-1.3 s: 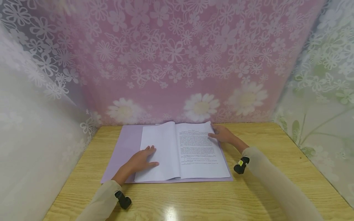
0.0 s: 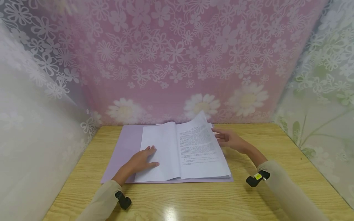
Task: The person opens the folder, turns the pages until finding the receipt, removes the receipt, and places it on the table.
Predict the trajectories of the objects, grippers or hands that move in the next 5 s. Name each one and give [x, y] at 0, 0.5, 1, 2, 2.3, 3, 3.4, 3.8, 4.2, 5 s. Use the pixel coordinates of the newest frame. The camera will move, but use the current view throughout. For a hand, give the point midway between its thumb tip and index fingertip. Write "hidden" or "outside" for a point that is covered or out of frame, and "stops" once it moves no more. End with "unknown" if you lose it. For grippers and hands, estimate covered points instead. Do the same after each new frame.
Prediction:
white page with printed paragraphs: [199, 148] [199, 144] [194, 149] [184, 150] [179, 151] [171, 153] [165, 153] [161, 153] stops
right hand: [217, 136] [215, 140] [208, 141] [190, 156] [183, 157] [176, 158] [179, 162] [175, 167] [173, 170] [189, 138]

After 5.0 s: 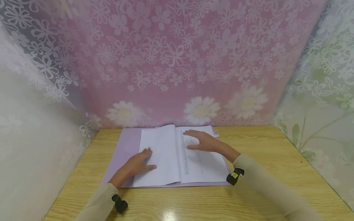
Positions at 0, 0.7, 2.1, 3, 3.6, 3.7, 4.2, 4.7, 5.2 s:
white page with printed table: [199, 154] [199, 154] [201, 152] [200, 151] [197, 151] [197, 151] [197, 150] [192, 150] [187, 151]
right hand: [189, 140] [213, 127] [210, 128] [211, 125] [210, 141] [210, 143] [204, 150] [201, 154] [197, 158]

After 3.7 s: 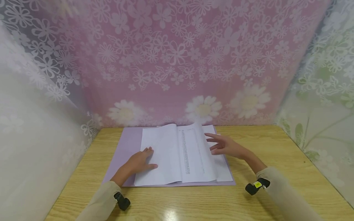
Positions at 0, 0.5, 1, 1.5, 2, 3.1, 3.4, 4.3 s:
white page with printed table: [198, 152] [198, 150] [193, 150] [187, 151] [180, 152] [164, 154] [160, 155] [160, 155]
right hand: [211, 143] [206, 150] [202, 153] [198, 158] [191, 160] [177, 165] [175, 168] [190, 141]

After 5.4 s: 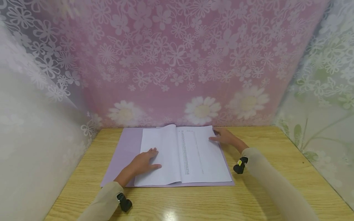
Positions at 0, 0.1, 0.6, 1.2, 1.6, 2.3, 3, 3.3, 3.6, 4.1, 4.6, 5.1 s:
white page with printed table: [201, 153] [201, 154] [201, 153] [201, 154] [201, 153] [201, 152] [197, 153] [198, 152] [196, 151] [190, 150] [185, 150] [180, 152]
right hand: [214, 133] [214, 133] [213, 133] [213, 133] [213, 133] [214, 130] [210, 148] [208, 152] [205, 155] [201, 156] [197, 158] [193, 160]

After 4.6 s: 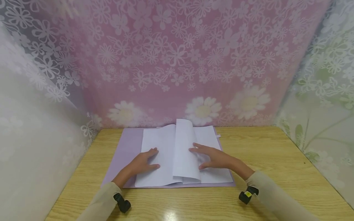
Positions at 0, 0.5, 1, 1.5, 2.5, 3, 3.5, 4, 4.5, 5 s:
white page with printed table: [186, 151] [181, 152] [174, 154] [167, 156] [160, 156] stops
white page with printed table: [208, 143] [208, 143] [208, 143] [208, 143] [208, 143] [208, 143] [208, 143] [208, 143] [204, 155] [205, 155]
right hand: [198, 159] [194, 161] [188, 161] [180, 160] [177, 169] [178, 165] [199, 134] [212, 130] [215, 132] [214, 133]

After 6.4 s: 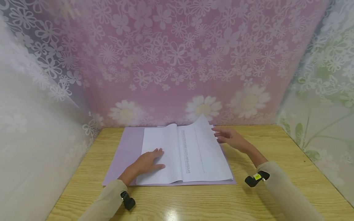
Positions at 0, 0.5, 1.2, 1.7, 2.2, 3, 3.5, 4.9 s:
white page with printed table: [201, 150] [198, 151] [195, 150] [188, 150] [183, 151] [175, 153] [170, 154] [161, 153]
right hand: [218, 133] [213, 143] [203, 152] [198, 156] [192, 158] [184, 159] [179, 160] [174, 173]

